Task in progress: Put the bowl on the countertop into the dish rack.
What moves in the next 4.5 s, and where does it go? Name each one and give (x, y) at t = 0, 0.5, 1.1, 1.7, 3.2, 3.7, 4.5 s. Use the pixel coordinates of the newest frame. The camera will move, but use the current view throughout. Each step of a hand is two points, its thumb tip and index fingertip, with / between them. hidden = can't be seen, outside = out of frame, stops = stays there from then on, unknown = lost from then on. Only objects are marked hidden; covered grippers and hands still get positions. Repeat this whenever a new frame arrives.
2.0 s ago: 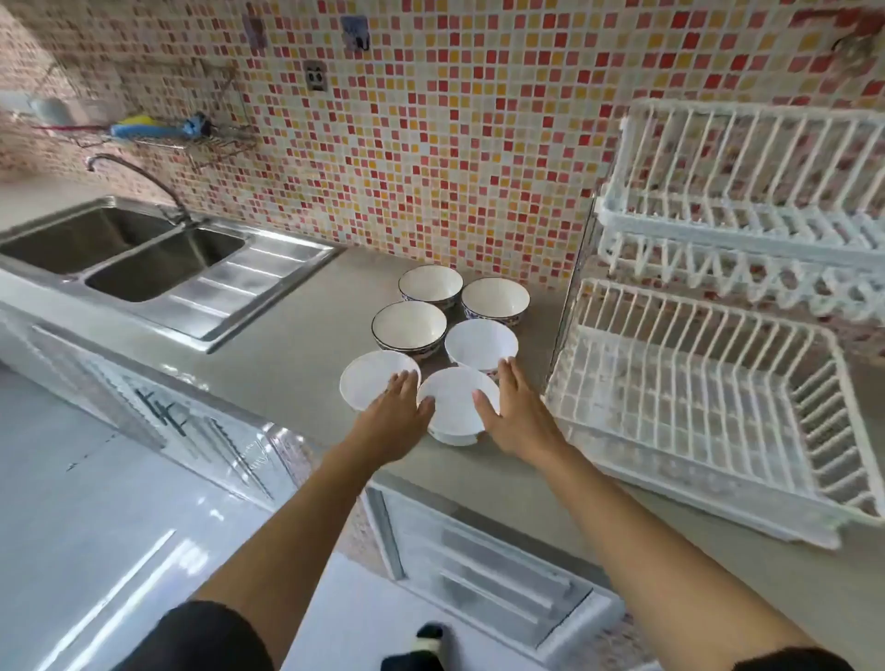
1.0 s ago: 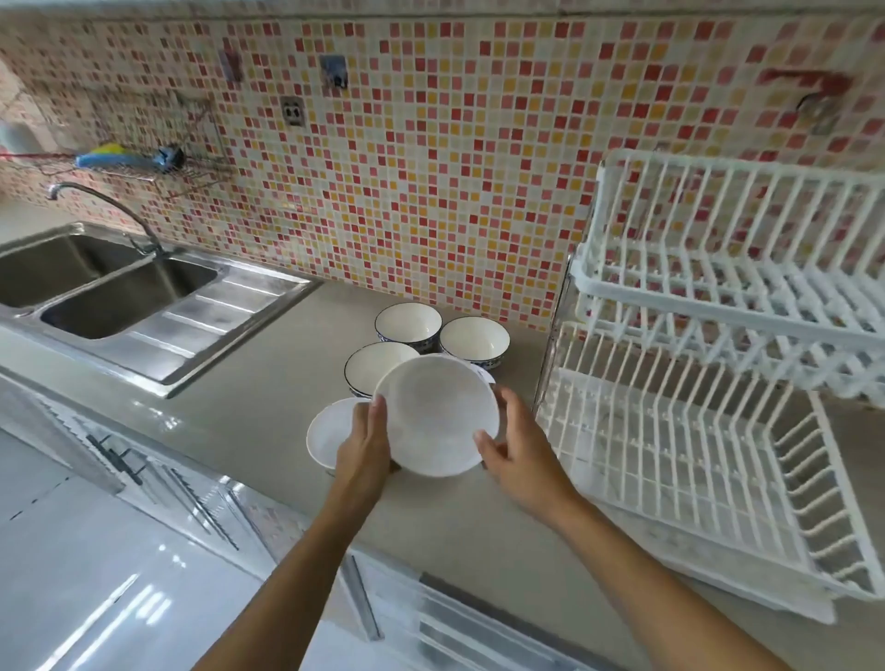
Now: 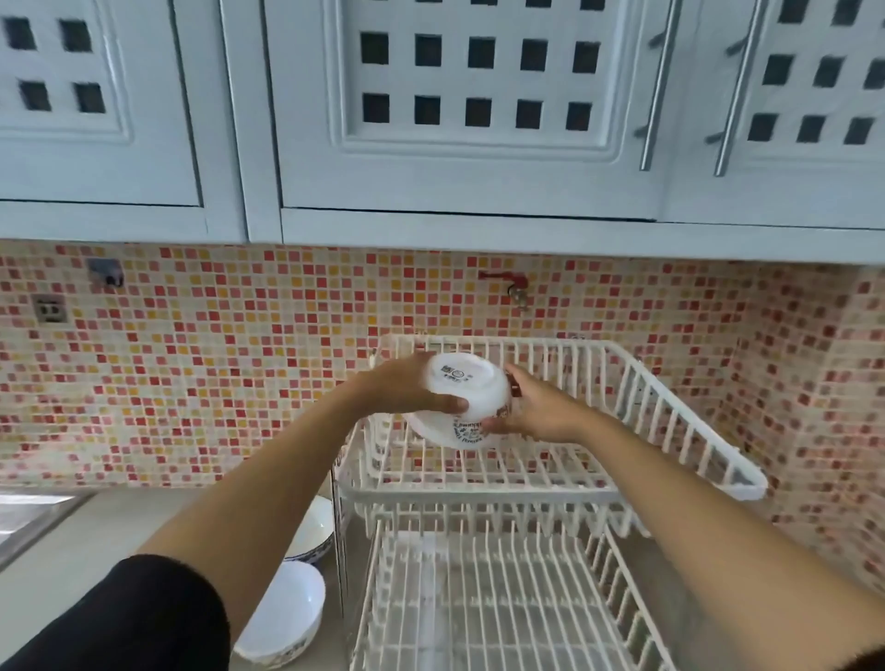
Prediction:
white bowl with printed emblem: (459, 400) (454, 415) (452, 419) (452, 419) (452, 419) (452, 419) hidden
white bowl with cartoon print: outside outside outside outside (426, 336) (459, 380) (449, 410)
left hand: (469, 405)/(456, 377) (476, 417)/(447, 386) (295, 377)/(287, 355) outside (401, 333)/(383, 301) (436, 397)/(439, 346) (304, 358)/(318, 301)
right hand: (474, 426)/(484, 365) (473, 436)/(479, 387) (320, 416)/(336, 350) outside (447, 391)/(486, 295) (478, 424)/(481, 346) (363, 374)/(373, 300)

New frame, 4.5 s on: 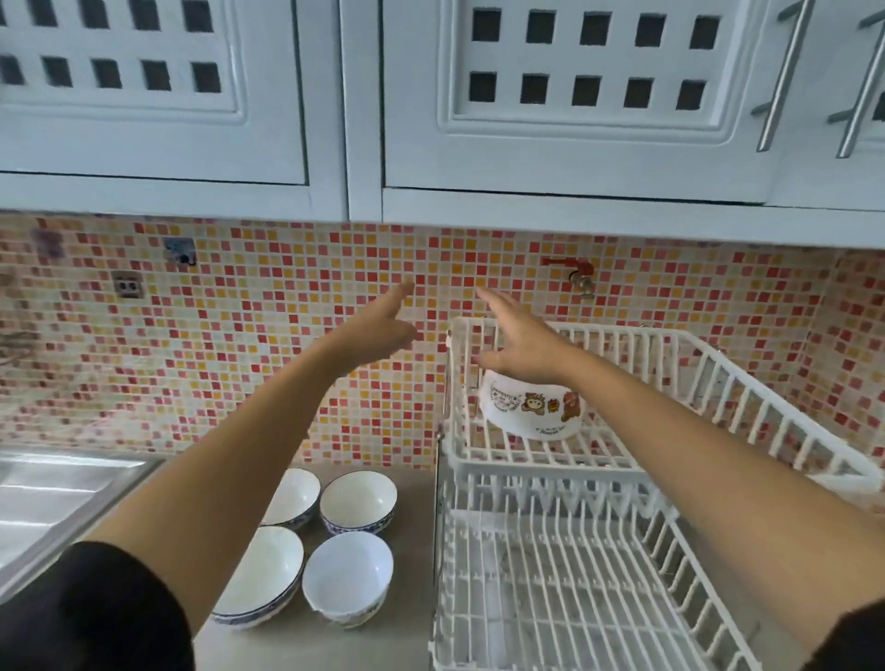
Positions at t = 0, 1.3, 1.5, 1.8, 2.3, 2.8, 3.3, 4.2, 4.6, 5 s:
white bowl with cartoon print: (347, 577) (351, 575) (350, 566) (320, 523) (319, 371) (525, 344) (548, 391) (537, 387) stops
left hand: (402, 336)/(411, 281) (322, 602)/(316, 613) (322, 598)/(316, 599) (275, 523)/(276, 532) (202, 333)/(259, 345) (497, 325)/(491, 310) (541, 428)/(522, 336) (396, 380)/(382, 320) (216, 502)/(210, 447) (211, 570)/(186, 543)
right hand: (462, 352)/(468, 281) (382, 589)/(394, 573) (382, 582)/(390, 563) (357, 543)/(367, 508) (363, 349)/(382, 366) (557, 391)/(567, 307) (568, 448)/(570, 342) (433, 380)/(444, 309) (249, 509)/(288, 449) (266, 548)/(306, 516)

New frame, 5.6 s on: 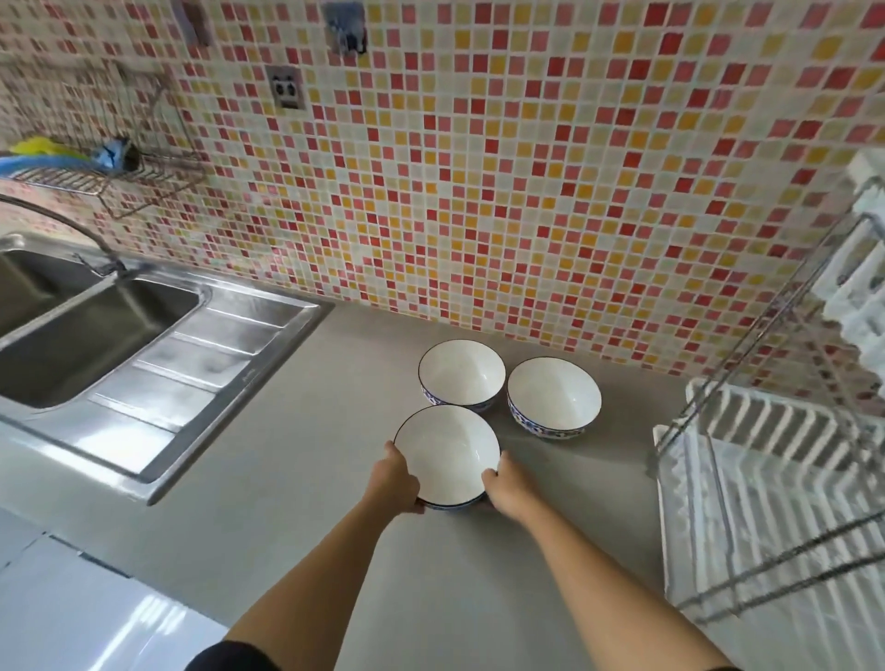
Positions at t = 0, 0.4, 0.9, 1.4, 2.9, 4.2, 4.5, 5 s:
bowl with dark blue patterned band: (447, 457) (431, 439) hidden hidden outside outside stops
left hand: (400, 485)/(393, 448) (386, 435)/(377, 370) (442, 180)/(518, 180) unknown
right hand: (490, 473)/(489, 465) (489, 426)/(499, 416) unknown

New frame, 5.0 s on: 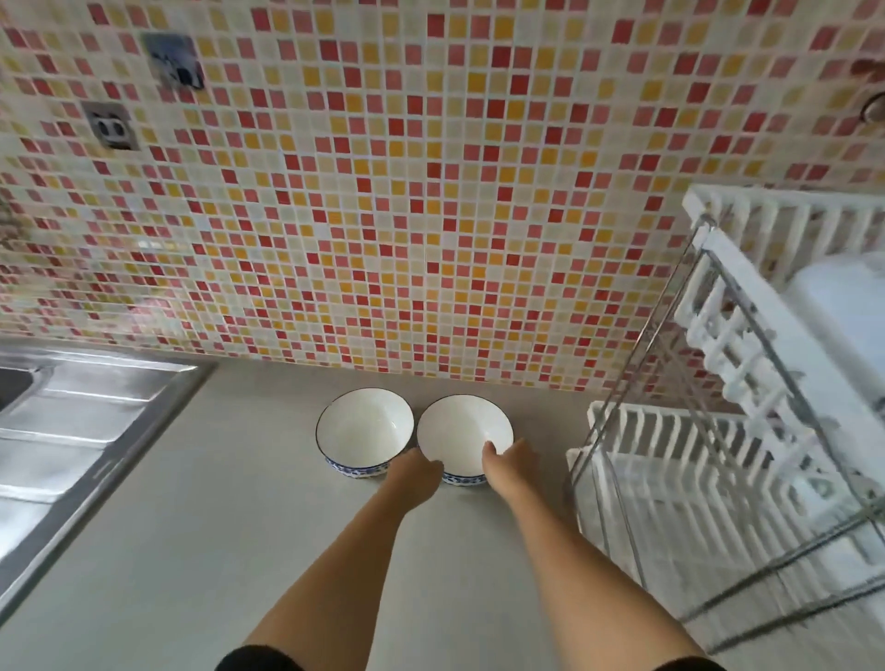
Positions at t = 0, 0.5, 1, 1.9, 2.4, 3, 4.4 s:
blue floral bowl: (465, 437) (464, 437) (431, 469) hidden hidden outside outside
left hand: (434, 460)/(424, 464) (434, 458)/(423, 462) (347, 394)/(376, 418) unknown
right hand: (488, 441)/(512, 450) (496, 470)/(498, 454) (486, 497)/(500, 433) unknown

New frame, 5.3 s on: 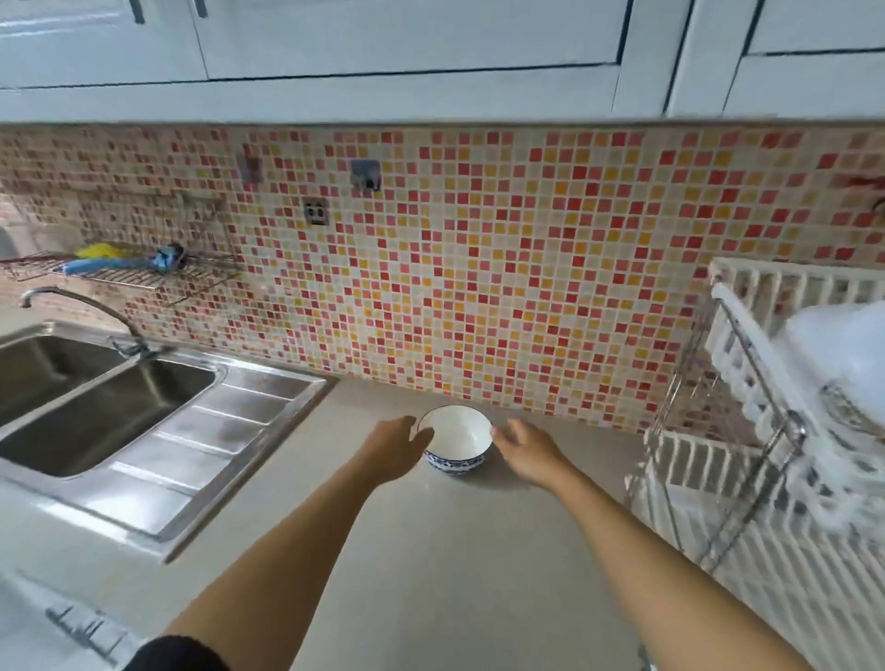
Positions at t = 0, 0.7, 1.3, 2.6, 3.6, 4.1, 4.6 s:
blue floral bowl: (455, 439) (454, 447) (445, 401) outside outside outside outside
left hand: (428, 428)/(414, 422) (435, 428)/(423, 443) (400, 399)/(402, 388) outside outside outside outside
right hand: (491, 427)/(503, 423) (482, 450)/(486, 453) (487, 417)/(496, 383) outside outside outside outside

